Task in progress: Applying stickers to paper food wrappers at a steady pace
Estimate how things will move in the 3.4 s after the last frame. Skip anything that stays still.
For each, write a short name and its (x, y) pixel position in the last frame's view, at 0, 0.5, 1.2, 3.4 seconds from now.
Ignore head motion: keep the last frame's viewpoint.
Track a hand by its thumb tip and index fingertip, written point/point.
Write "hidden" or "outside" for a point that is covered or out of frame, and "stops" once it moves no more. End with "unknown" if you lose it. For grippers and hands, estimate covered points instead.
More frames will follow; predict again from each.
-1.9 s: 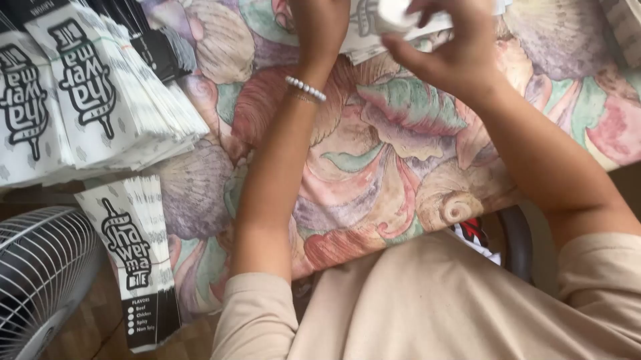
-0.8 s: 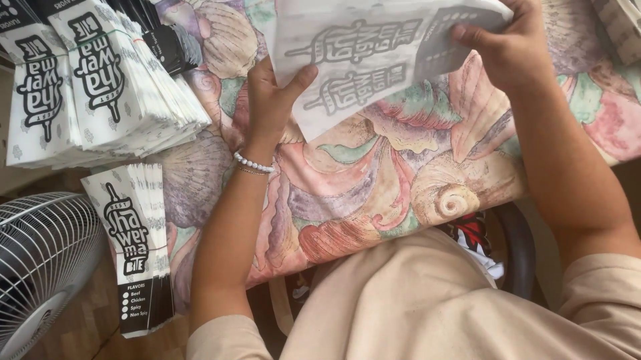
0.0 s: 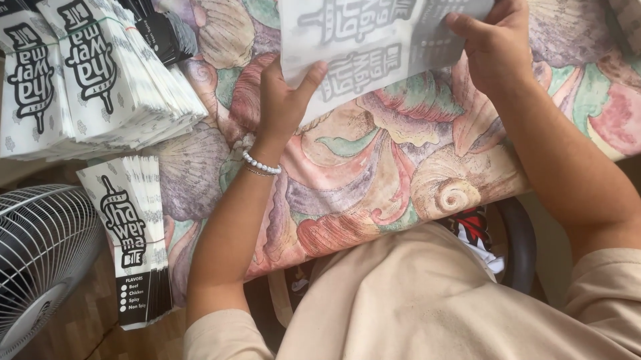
printed shawarma paper wrapper: (376, 40) (367, 31) (371, 37) (376, 81)
left hand: (322, 66)/(320, 55) (311, 57)/(315, 54) (324, 66)/(321, 54) (308, 113)/(310, 98)
right hand: (450, 18)/outside (455, 23)/outside (453, 24)/(460, 7) (475, 75)/(471, 16)

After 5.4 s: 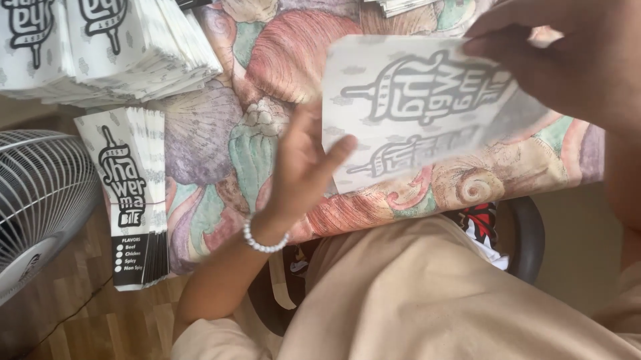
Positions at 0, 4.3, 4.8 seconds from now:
printed shawarma paper wrapper: (426, 105) (422, 118) (425, 120)
left hand: (353, 134)/(342, 94) (353, 80)/(381, 53) (358, 82)/(397, 60)

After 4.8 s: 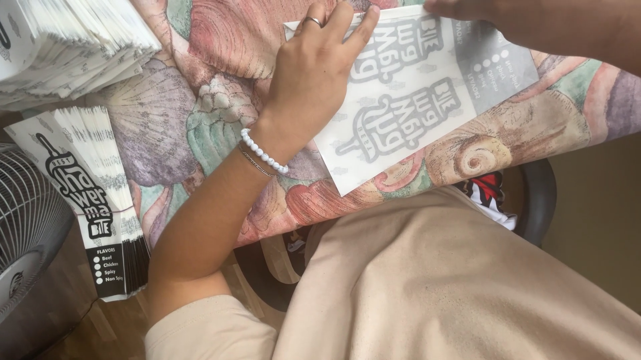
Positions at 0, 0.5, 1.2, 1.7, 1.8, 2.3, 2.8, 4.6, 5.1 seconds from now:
printed shawarma paper wrapper: (413, 85) (412, 87) (395, 89) (393, 89) (395, 90) (396, 97) (393, 95) (450, 75) outside
left hand: (328, 45)/(372, 11) (332, 52)/(370, 13) (356, 53)/(373, 14) (339, 47)/(349, 18) (336, 43)/(345, 21) (338, 51)/(350, 15) (338, 45)/(353, 15) (424, 21)/(410, 9) (396, 17)/(386, 18)

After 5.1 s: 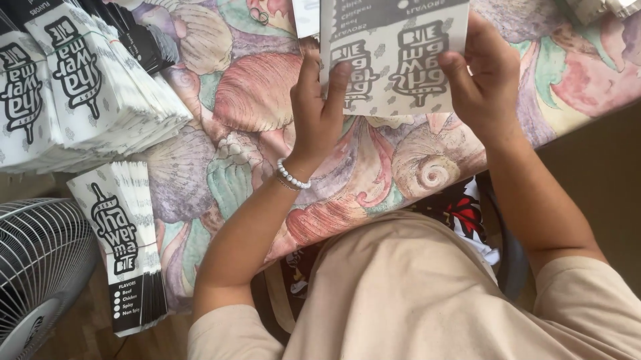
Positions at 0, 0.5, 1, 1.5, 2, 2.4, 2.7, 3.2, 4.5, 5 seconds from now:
printed shawarma paper wrapper: (396, 52) (394, 83) (392, 105) (410, 100) (406, 104) (401, 105) (400, 106) (397, 108) (402, 108) (402, 105)
left hand: (346, 70)/(343, 74) (314, 87)/(307, 54) (314, 97)/(317, 90) (327, 138)/(331, 131) (331, 146)/(333, 139) (331, 148)/(332, 140) (328, 146)/(330, 139) (324, 146)/(331, 144) (329, 145)/(334, 147) (325, 146)/(345, 140)

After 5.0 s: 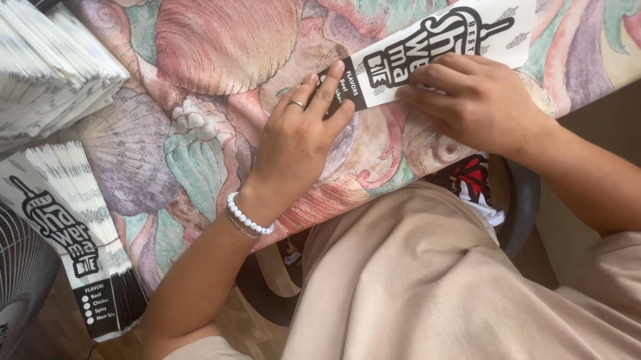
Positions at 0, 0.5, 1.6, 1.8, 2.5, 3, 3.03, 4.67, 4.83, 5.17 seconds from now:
printed shawarma paper wrapper: (426, 55) (424, 56) (429, 57) (429, 52) (428, 56) (441, 40) (440, 43) (443, 28) (487, 7) (488, 21)
left hand: (320, 113)/(345, 106) (321, 115)/(343, 111) (325, 119)/(371, 99) (322, 126)/(386, 99) (308, 118)/(354, 96) (317, 123)/(374, 102) (315, 123)/(374, 102) (356, 28)/(347, 31) outside/(393, 1) outside/(416, 21)
right hand: (408, 103)/(402, 93) (465, 88)/(454, 79) (451, 45)/(451, 59) (439, 73)/(435, 81) (496, 79)/(482, 75) (376, 66)/(358, 50) (388, 55)/(365, 45) outside outside outside

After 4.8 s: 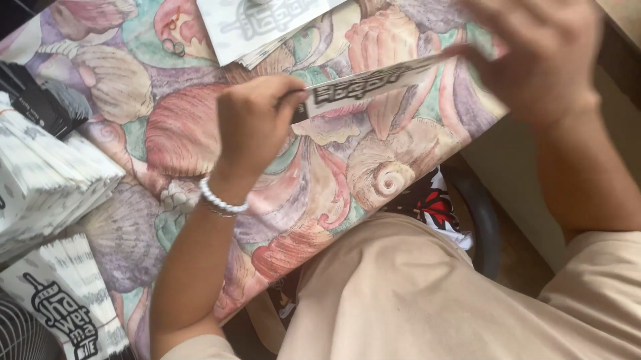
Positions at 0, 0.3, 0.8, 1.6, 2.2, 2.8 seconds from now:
printed shawarma paper wrapper: (369, 84) (372, 92) (370, 77) (362, 64) hidden hidden
left hand: (310, 88)/(307, 90) (327, 85)/(324, 100) (345, 74)/(347, 78) (308, 74)/(275, 22) (245, 69)/(232, 40) (248, 57)/(214, 33)
right hand: (408, 67)/(434, 13) (385, 68)/(384, 75) (361, 67)/(363, 74) (369, 31)/(371, 47) outside (260, 13)/(252, 15)

